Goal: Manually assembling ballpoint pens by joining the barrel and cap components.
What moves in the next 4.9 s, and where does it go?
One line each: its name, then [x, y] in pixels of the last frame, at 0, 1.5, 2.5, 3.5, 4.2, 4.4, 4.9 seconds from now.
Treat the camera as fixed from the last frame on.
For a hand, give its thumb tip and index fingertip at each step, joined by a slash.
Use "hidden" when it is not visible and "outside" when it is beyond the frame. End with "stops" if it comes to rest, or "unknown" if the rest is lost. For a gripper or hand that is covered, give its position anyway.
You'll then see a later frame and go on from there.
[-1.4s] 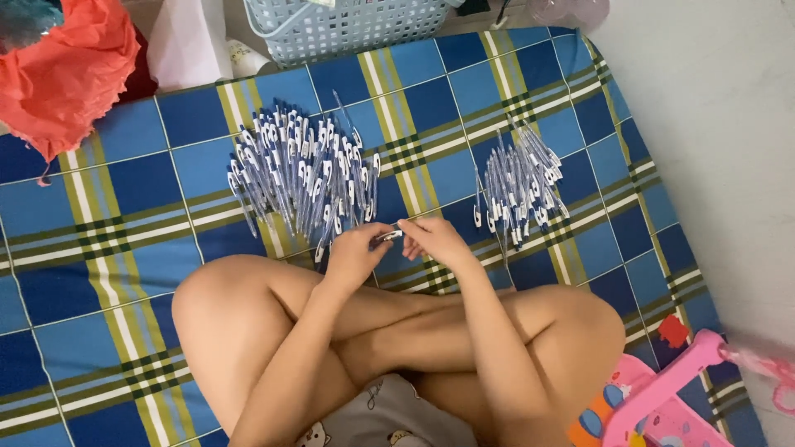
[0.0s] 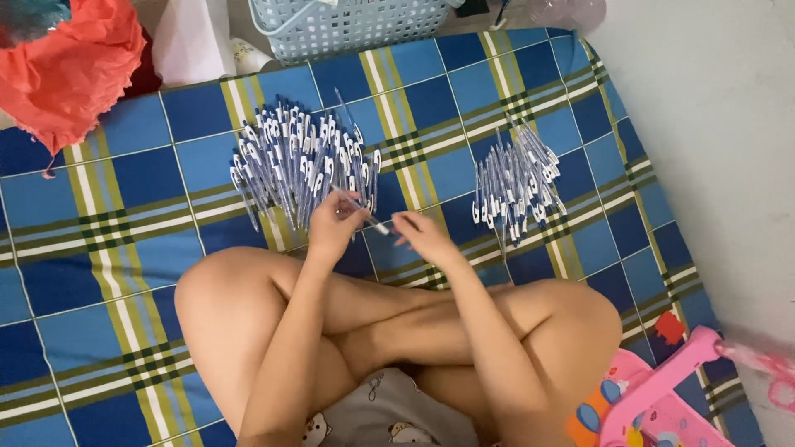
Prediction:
clear pen barrel with white clip: [363, 212] [388, 214] [365, 237] [374, 224] [379, 225] stops
blue pen cap: hidden [414, 219] [433, 212] hidden [412, 204] [403, 208] [400, 213]
left hand: [367, 214]/[357, 197] [382, 211]/[383, 210] [380, 220]/[372, 194] [384, 230]/[384, 219] stops
right hand: [393, 218]/[391, 219] [412, 196]/[402, 207] [430, 185]/[425, 197] [431, 184]/[429, 203] [421, 191]/[409, 189] [411, 193]/[401, 195] [405, 205]/[391, 198]

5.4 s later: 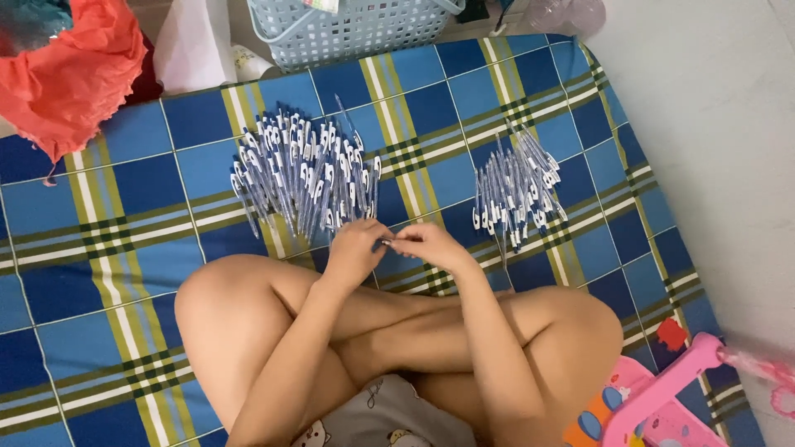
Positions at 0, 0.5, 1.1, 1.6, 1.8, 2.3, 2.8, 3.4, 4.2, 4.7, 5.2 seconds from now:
clear pen barrel with white clip: [384, 242] [501, 216] hidden hidden hidden hidden hidden hidden hidden hidden hidden
clear pen barrel with white clip: hidden [332, 211] [354, 225] [384, 225] [385, 224] [385, 227] [387, 218] [351, 204] [369, 221] [372, 226] [375, 226]
blue pen cap: hidden hidden hidden hidden hidden [423, 202] [412, 234] [432, 218] hidden hidden [441, 210]
thin ink refill: hidden hidden hidden hidden hidden hidden hidden [395, 202] [419, 202] [419, 206] [413, 205]
left hand: [383, 245]/[391, 239] [339, 239]/[320, 218] [358, 235]/[355, 221] [389, 232]/[390, 220] [388, 232]/[389, 223] [390, 229]/[390, 223] [379, 211]/[383, 212] [350, 208]/[352, 201] [374, 224]/[375, 210] [375, 233]/[378, 220] [377, 232]/[380, 221]
right hand: [391, 243]/[392, 249] [490, 214]/[498, 219] [419, 212]/[416, 209] [406, 205]/[407, 212] [404, 206]/[403, 209] [432, 192]/[426, 192] [402, 203]/[387, 223] [423, 198]/[420, 199] [449, 187]/[439, 200] [450, 187]/[443, 200] [443, 197]/[425, 189]

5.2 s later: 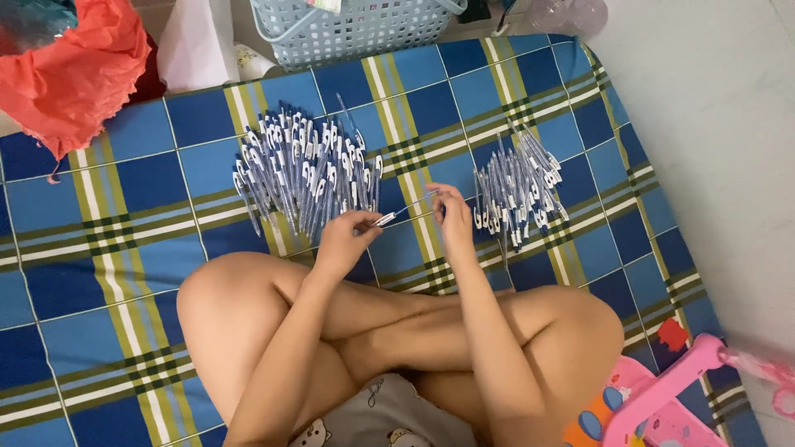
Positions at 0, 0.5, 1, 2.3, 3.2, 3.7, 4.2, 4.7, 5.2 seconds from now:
clear pen barrel with white clip: [376, 223] [377, 218] [374, 208] [375, 219] [377, 221] [383, 231] [488, 190] [513, 199] hidden
blue pen cap: [442, 209] [421, 210] [413, 207] [412, 205] [403, 210] hidden hidden hidden hidden
thin ink refill: [414, 204] [399, 193] hidden hidden hidden hidden hidden hidden hidden
clear pen barrel with white clip: hidden hidden hidden hidden hidden hidden hidden [333, 201] [354, 212]
left hand: [378, 230]/[381, 219] [383, 226]/[380, 212] [380, 219]/[375, 204] [377, 224]/[380, 211] [380, 227]/[383, 216] [385, 240]/[390, 230] [346, 225]/[333, 212] [340, 239]/[323, 208] [360, 218]/[341, 195]
right hand: [444, 195]/[426, 187] [427, 196]/[421, 184] [421, 197]/[425, 188] [422, 199]/[425, 195] [411, 204]/[416, 202] [398, 221]/[395, 219] [487, 199]/[495, 194] [502, 198]/[508, 196] [391, 225]/[390, 228]

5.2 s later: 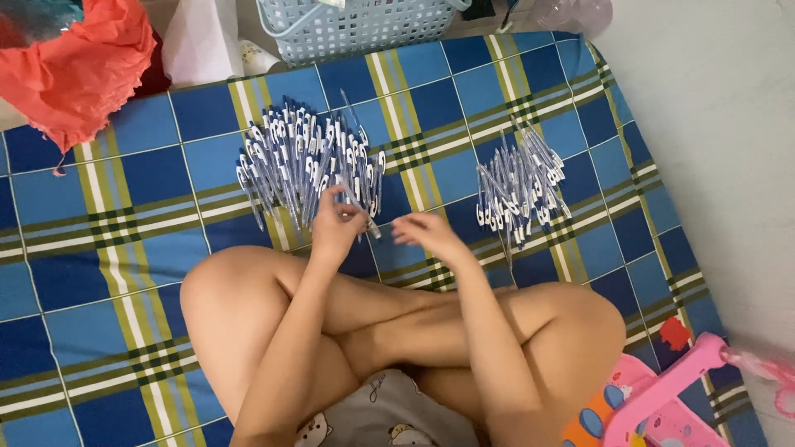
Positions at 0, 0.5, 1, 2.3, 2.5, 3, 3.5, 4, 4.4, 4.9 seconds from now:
clear pen barrel with white clip: [358, 209] [374, 199] [390, 215] [383, 220] [383, 219] [394, 210] [380, 188] [364, 222] [364, 220] [381, 218]
blue pen cap: hidden hidden hidden [430, 200] [438, 193] [416, 221] [431, 215] stops
thin ink refill: hidden hidden hidden hidden hidden hidden [405, 196] [420, 198] [416, 203] [424, 198]
left hand: [364, 215]/[345, 191] [366, 201]/[338, 183] [389, 221]/[388, 213] [387, 224]/[390, 217] [385, 224]/[389, 217] [382, 207]/[389, 205] [365, 185]/[373, 182] [364, 208]/[364, 182] [365, 210]/[370, 190] [381, 221]/[389, 211]
right hand: [395, 221]/[393, 224] [410, 205]/[410, 206] [408, 207]/[406, 210] [446, 186]/[451, 190] [453, 185]/[454, 187] [416, 195]/[400, 203] [423, 199]/[420, 194] [434, 187]/[429, 197] [430, 189]/[429, 201] [417, 191]/[419, 203]

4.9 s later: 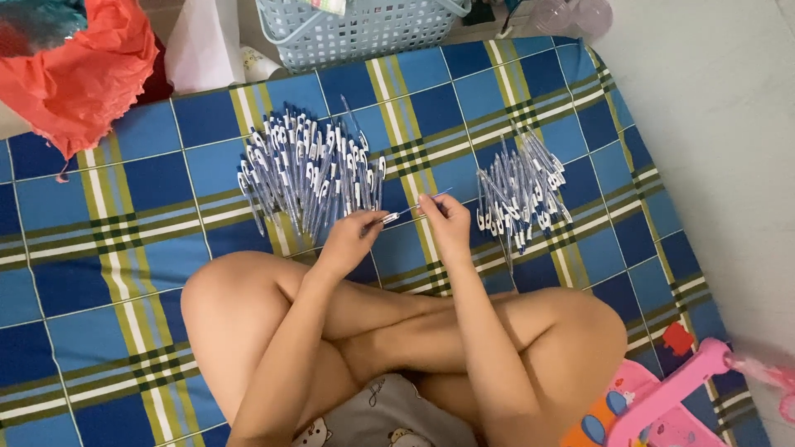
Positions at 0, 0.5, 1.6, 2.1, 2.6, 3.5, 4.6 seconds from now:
clear pen barrel with white clip: [381, 221] [382, 219] [393, 229] [405, 218] [524, 191] hidden hidden
blue pen cap: [434, 215] [432, 214] [410, 225] hidden hidden hidden hidden
clear pen barrel with white clip: hidden hidden hidden hidden [356, 211] [397, 228] [384, 222]
left hand: [382, 224]/[390, 214] [382, 222]/[391, 212] [387, 231]/[397, 224] [393, 225]/[387, 206] [364, 230]/[354, 226] [389, 257]/[396, 235] [387, 225]/[392, 217]
right hand: [417, 194]/[419, 206] [435, 204]/[415, 191] [404, 212]/[416, 235] [427, 219]/[429, 219] [517, 199]/[526, 194] [414, 202]/[412, 204] [428, 202]/[424, 203]

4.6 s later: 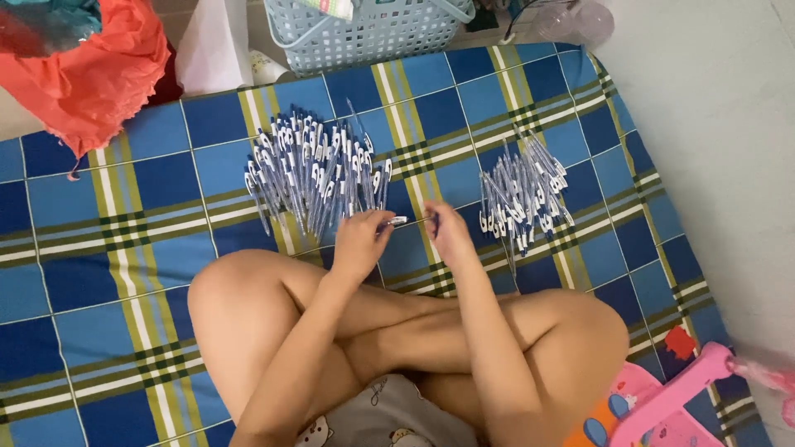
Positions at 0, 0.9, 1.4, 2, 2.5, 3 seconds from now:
clear pen barrel with white clip: [388, 222] [368, 205] [378, 238] [384, 227] [384, 226] [393, 228]
blue pen cap: [434, 220] [442, 213] [442, 218] [458, 205] [434, 208] [411, 210]
left hand: [391, 225]/[395, 217] [370, 211]/[373, 199] [381, 220]/[377, 199] [389, 233]/[390, 219] [386, 232]/[391, 218] [394, 235]/[396, 221]
right hand: [431, 203]/[427, 204] [436, 192]/[431, 196] [434, 197]/[432, 197] [448, 190]/[454, 178] [438, 198]/[424, 187] [420, 200]/[418, 198]

